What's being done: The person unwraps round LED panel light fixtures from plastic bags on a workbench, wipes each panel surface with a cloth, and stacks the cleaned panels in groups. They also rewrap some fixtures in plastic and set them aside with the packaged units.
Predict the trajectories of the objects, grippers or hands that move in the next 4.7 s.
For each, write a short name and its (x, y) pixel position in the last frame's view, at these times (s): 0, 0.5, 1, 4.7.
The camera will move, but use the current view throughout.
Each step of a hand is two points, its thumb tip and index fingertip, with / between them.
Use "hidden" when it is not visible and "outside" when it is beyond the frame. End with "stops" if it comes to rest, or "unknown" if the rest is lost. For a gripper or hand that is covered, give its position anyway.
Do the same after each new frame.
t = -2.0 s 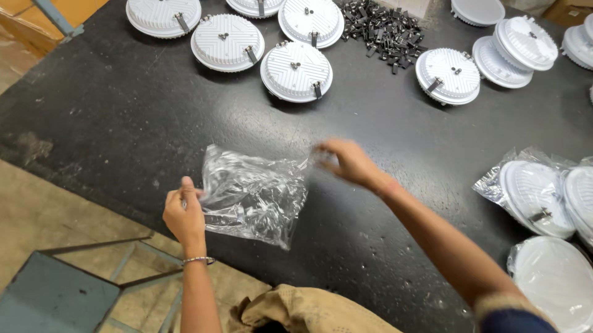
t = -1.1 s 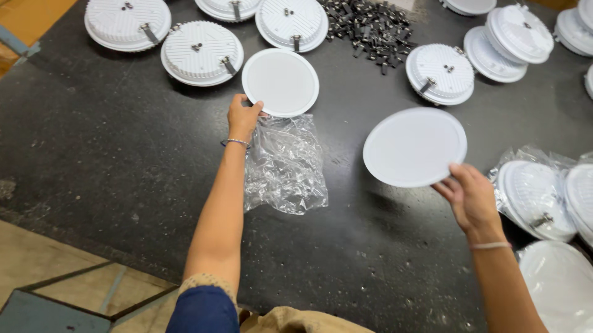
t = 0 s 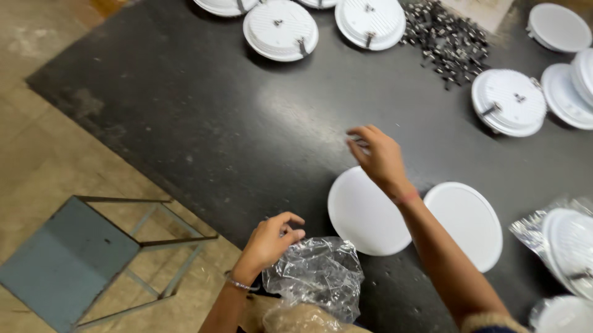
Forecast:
round white LED panel light: (280, 31) (271, 32) (306, 65) (413, 160)
round white LED panel light: hidden hidden (253, 32) (327, 137)
clear plastic bag: (315, 277) (205, 172) (226, 87) (261, 298)
left hand: (301, 233)/(300, 223) (200, 118)/(199, 110) (225, 29)/(215, 27) (266, 227)/(264, 212)
right hand: (349, 142)/(350, 136) (273, 45)/(267, 32) (296, 84)/(309, 75) outside

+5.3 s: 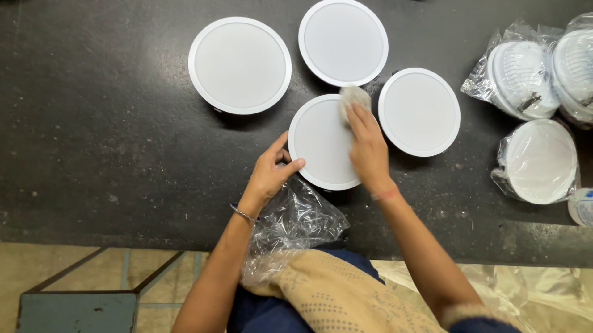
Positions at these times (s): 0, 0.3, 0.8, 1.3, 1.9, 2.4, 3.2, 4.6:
round white LED panel light: (332, 142) (335, 141) (326, 144) (316, 146) stops
crumpled off-white cloth: (353, 101) (312, 162) (339, 102) (428, 133) (458, 90) (397, 160) (382, 127) (215, 50)
left hand: (301, 164)/(291, 133) (290, 157)/(288, 134) (295, 167)/(287, 135) (291, 163)/(280, 142) (260, 160)/(247, 148) (289, 161)/(280, 152) (277, 169)/(273, 158) (221, 110)/(200, 62)
right hand: (356, 136)/(345, 109) (340, 175)/(317, 163) (350, 141)/(332, 114) (433, 160)/(430, 136) (465, 113)/(459, 92) (434, 174)/(406, 167) (408, 150)/(389, 132) (252, 76)/(231, 51)

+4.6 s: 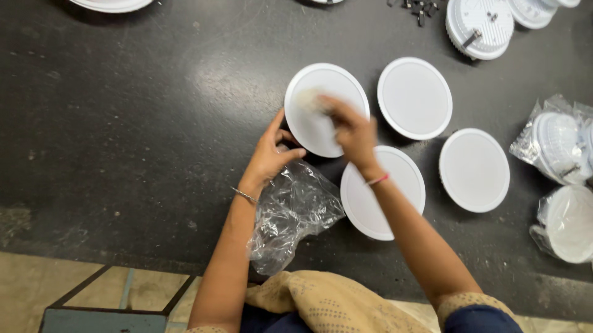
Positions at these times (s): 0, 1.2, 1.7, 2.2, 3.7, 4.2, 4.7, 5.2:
round white LED panel light: (383, 192) (383, 192) (383, 192) (383, 192) (406, 210) (389, 233) (406, 220) (422, 230)
round white LED panel light: (326, 109) (321, 112) (325, 117) (351, 133) stops
clear plastic bag: (292, 211) (292, 211) (292, 211) (294, 230) (339, 228) (344, 223) (439, 237) (438, 242)
crumpled off-white cloth: (311, 101) (414, 67) (415, 165) (538, 243) (556, 261) stops
left hand: (302, 154)/(286, 106) (291, 142)/(274, 113) (290, 144)/(273, 118) (256, 175)/(249, 163) (380, 237)/(396, 200) (408, 255)/(418, 219) (497, 306)/(526, 273) (444, 267)/(473, 255)
right hand: (338, 126)/(325, 103) (420, 75)/(417, 60) (437, 178)/(420, 169) (552, 256)/(550, 242) (463, 222)/(448, 215) (449, 266)/(433, 249) (441, 279)/(439, 251) (467, 287)/(453, 261)

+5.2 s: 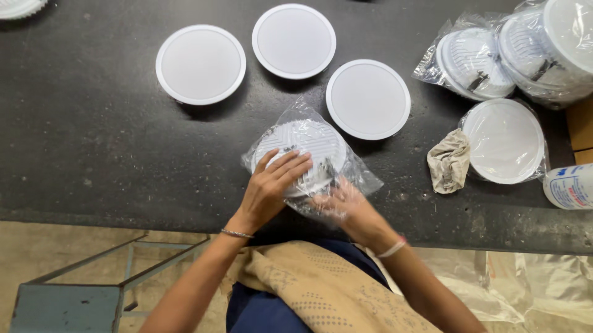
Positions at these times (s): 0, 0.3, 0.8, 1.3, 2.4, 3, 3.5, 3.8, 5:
round white LED panel light: (300, 157) (316, 167) (324, 205) (338, 212) (321, 213) (338, 202) (509, 151) (512, 142) (518, 143)
clear plastic bag: (308, 162) (326, 155) (326, 193) (341, 201) (322, 206) (340, 200) (512, 152) (514, 142) (517, 144)
left hand: (294, 179)/(310, 156) (298, 168)/(296, 149) (321, 178)/(314, 167) (345, 180)/(332, 158) (303, 177)/(323, 175) (313, 188)/(336, 141) (352, 199)/(359, 148) (365, 209)/(374, 166) (445, 277)/(458, 263)
right hand: (326, 198)/(322, 179) (421, 145)/(407, 140) (344, 192)/(336, 172) (345, 172)/(334, 163) (335, 179)/(331, 175) (363, 207)/(363, 167) (497, 183)/(519, 161) (495, 186)/(508, 162) (474, 283)/(472, 283)

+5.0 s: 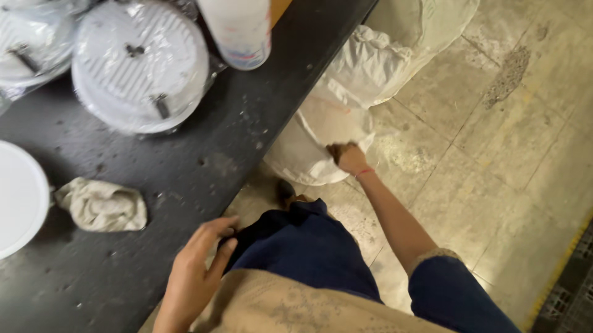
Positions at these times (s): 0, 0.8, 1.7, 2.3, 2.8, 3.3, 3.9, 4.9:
clear plastic bag: hidden hidden (210, 160) outside outside outside outside outside
left hand: (227, 243)/(225, 220) (247, 246)/(238, 224) (179, 210)/(179, 203) outside outside outside outside outside
right hand: (328, 145)/(330, 144) (326, 160)/(325, 158) (265, 122)/(258, 121) outside outside outside outside (81, 257)/(45, 246)

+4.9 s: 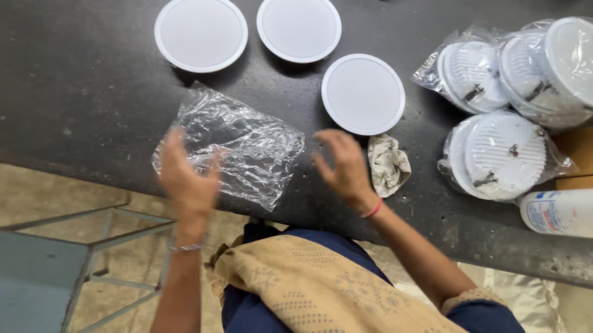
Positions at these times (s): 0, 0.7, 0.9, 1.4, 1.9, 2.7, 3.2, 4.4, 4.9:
round white LED panel light: (363, 93) (392, 101) (351, 158) (319, 167) (318, 162) (303, 151) (298, 147) (316, 196) (310, 193)
clear plastic bag: (233, 145) (224, 140) (235, 138) (248, 124) (268, 122) (295, 140) (305, 156) (319, 184) (314, 184)
left hand: (225, 155)/(183, 132) (278, 147)/(269, 128) (291, 141)/(282, 124) (318, 160)/(308, 136) (334, 165)/(329, 141) (345, 188)/(357, 159) (268, 176)/(290, 147) (319, 150)/(313, 138) (352, 186)/(330, 160)
right hand: (315, 159)/(317, 134) (444, 91)/(436, 94) (399, 137)/(388, 137) (362, 158)/(351, 158) (364, 160)/(353, 158) (352, 165)/(344, 159) (343, 159)/(339, 153) (329, 162)/(320, 150) (326, 153)/(318, 146)

